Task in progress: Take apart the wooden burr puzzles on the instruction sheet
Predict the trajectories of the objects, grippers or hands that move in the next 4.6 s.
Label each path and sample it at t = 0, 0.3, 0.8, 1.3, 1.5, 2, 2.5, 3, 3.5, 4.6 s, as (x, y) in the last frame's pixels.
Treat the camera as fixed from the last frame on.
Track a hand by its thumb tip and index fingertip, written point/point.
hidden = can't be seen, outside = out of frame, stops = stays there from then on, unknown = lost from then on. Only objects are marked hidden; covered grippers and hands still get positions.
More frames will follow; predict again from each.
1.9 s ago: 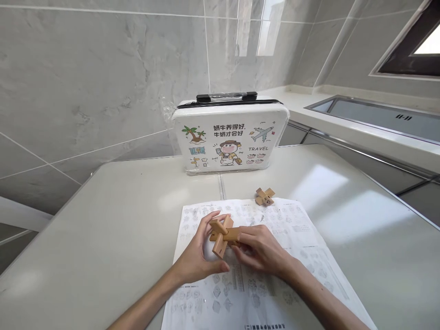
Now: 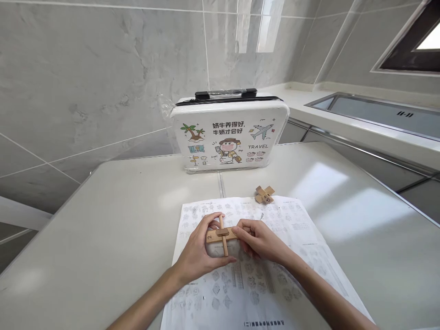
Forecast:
flat notched wooden slat marked 1: (223, 237) (224, 238) (223, 238) (223, 240) (223, 240) (221, 239) (220, 238) (218, 238) (215, 243) (216, 245)
left hand: (237, 261)/(223, 215) (237, 262)/(224, 217) (233, 259)/(223, 216) (234, 264)/(223, 217) (235, 268)/(223, 218) (235, 266)/(225, 218) (235, 268)/(225, 217) (232, 269)/(222, 216) stops
right hand: (230, 229)/(244, 243) (231, 227)/(243, 242) (233, 231)/(243, 244) (231, 231)/(231, 238) (231, 231)/(230, 238) (230, 231)/(229, 238) (229, 230)/(229, 238) (232, 230)/(231, 230) (234, 240)/(229, 240) (233, 241)/(228, 242)

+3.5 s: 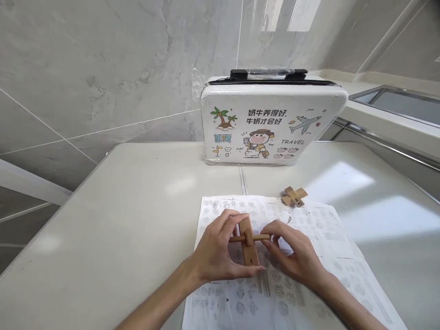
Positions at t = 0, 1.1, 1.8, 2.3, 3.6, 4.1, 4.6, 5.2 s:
flat notched wooden slat marked 1: (248, 243) (248, 244) (249, 243) (252, 243) (224, 206) (226, 201) stops
flat notched wooden slat marked 2: (250, 238) (245, 237) (243, 236) (244, 237) (251, 222) (251, 220) (252, 230) (250, 229)
flat wooden slat with closed slot: (249, 237) (247, 233) (249, 235) (250, 235) (256, 222) (256, 222) (255, 233) (263, 240)
left hand: (265, 276)/(254, 218) (262, 273)/(253, 219) (262, 274)/(252, 219) (265, 276)/(254, 220) (226, 215)/(222, 191) (235, 214)/(240, 211) (242, 219)/(245, 231) (242, 217)/(245, 230)
right hand: (265, 240)/(260, 240) (262, 240)/(255, 240) (261, 241)/(255, 239) (262, 241)/(255, 240) (267, 228)/(264, 231) (268, 227)/(264, 230) (267, 246)/(255, 220) (265, 248)/(260, 230)

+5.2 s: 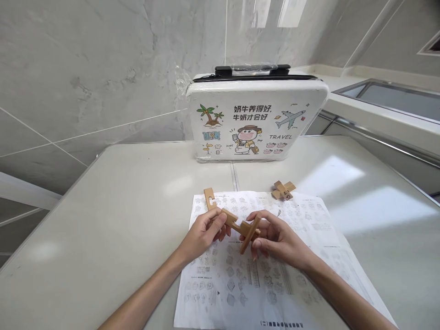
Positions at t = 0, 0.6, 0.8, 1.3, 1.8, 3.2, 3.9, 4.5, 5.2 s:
flat notched wooden slat marked 2: (237, 225) (238, 222) (238, 222) (238, 219) (238, 219) (220, 217) (202, 210) stops
flat wooden slat with closed slot: (250, 235) (255, 231) (254, 232) (256, 230) (257, 228) (264, 217) (252, 221) stops
left hand: (228, 214)/(233, 227) (228, 213)/(234, 225) (229, 213)/(235, 225) (228, 211)/(232, 226) (228, 212)/(232, 225) (206, 201)/(210, 219) (195, 194)/(198, 206) (195, 195)/(195, 200) (215, 209)/(212, 191)
right hand: (251, 243)/(248, 226) (254, 236)/(249, 224) (255, 233)/(248, 224) (256, 229)/(249, 224) (259, 224)/(255, 223) (262, 209)/(255, 211) (254, 215)/(251, 219) (253, 215)/(251, 220) (252, 216)/(248, 216)

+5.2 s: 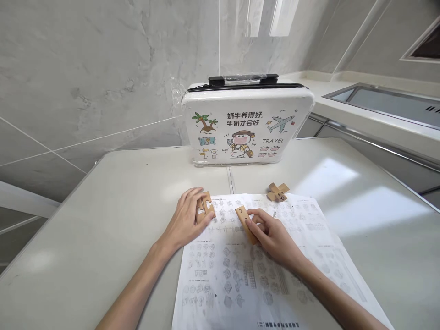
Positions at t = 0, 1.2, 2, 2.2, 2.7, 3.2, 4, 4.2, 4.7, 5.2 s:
flat notched wooden slat marked 1: (208, 205) (231, 236) (226, 234) (219, 226) (204, 209) (205, 212) (205, 212) (203, 204) stops
flat notched wooden slat marked 2: (200, 214) (221, 240) (220, 243) (213, 232) hidden hidden hidden (193, 208) stops
flat wooden slat with closed slot: (247, 224) (243, 225) (235, 231) (227, 221) (212, 205) (212, 208) (212, 209) (212, 200) stops
thick notched wooden block: (277, 192) (277, 192) (277, 192) (277, 192) (277, 192) (277, 192) (275, 191) (260, 197) (249, 235) (242, 229)
thick notched wooden block: hidden hidden hidden hidden hidden hidden hidden hidden (252, 234) (244, 226)
left hand: (211, 212)/(209, 195) (240, 256)/(239, 215) (240, 251)/(239, 215) (234, 236)/(228, 205) (218, 216)/(210, 193) (219, 217)/(215, 197) (219, 218)/(217, 202) (225, 223)/(223, 207) (251, 261)/(260, 222) (253, 255)/(254, 222)
right hand: (247, 219)/(244, 219) (244, 226)/(242, 220) (244, 229)/(240, 226) (245, 229)/(240, 225) (245, 229)/(240, 227) (264, 200)/(259, 212) (276, 194)/(274, 205) (261, 206)/(265, 228) (260, 242)/(268, 271) (253, 236)/(250, 251)

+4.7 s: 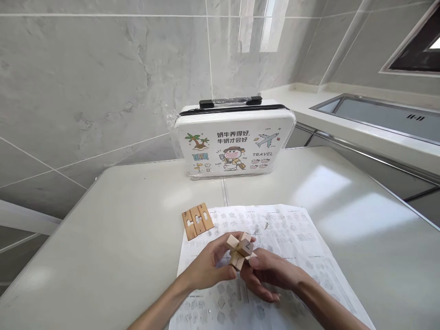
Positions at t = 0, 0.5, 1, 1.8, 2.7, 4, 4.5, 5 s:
thick notched wooden block: (239, 251) (233, 245) (233, 243) (232, 245) (227, 237) (231, 237) (232, 239) (224, 231)
thick notched wooden block: (241, 250) (235, 243) (234, 240) (230, 241) (225, 230) (226, 229) (228, 229) (233, 227)
thick notched wooden block: (246, 247) (241, 242) (240, 240) (239, 240) (239, 232) (239, 231) (236, 228) (241, 213)
left hand: (238, 278)/(250, 238) (241, 272)/(245, 238) (240, 267)/(241, 233) (251, 266)/(237, 235) (239, 246)/(232, 225) (243, 246)/(233, 227) (244, 249)/(235, 225) (233, 239)/(221, 218)
right hand: (249, 258)/(257, 286) (242, 252)/(240, 267) (241, 251)/(243, 265) (237, 248)/(232, 251) (238, 238)/(235, 234) (241, 240)/(238, 227) (239, 238)/(236, 232) (248, 220)/(247, 221)

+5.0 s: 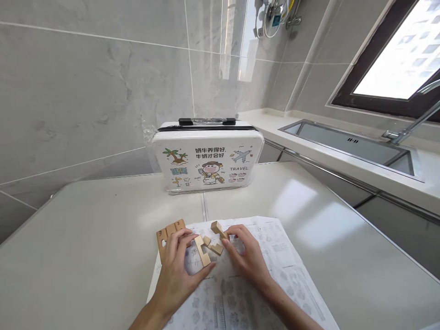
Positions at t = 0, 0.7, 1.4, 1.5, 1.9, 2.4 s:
thick notched wooden block: (202, 252) (203, 252) (203, 255) (203, 256) (201, 269) (199, 277)
thick notched wooden block: (213, 246) (213, 246) (213, 246) (211, 250) (207, 263) (204, 270)
thick notched wooden block: (219, 231) (218, 237) (219, 241) (219, 242) (215, 256) (209, 267)
left hand: (211, 260)/(199, 238) (210, 259)/(198, 240) (212, 264)/(205, 235) (213, 265)/(207, 235) (212, 269)/(216, 247) (206, 274)/(209, 265)
right hand: (226, 238)/(225, 240) (224, 244)/(225, 245) (225, 247)/(227, 250) (224, 249)/(225, 251) (217, 258)/(217, 258) (211, 273)/(208, 268)

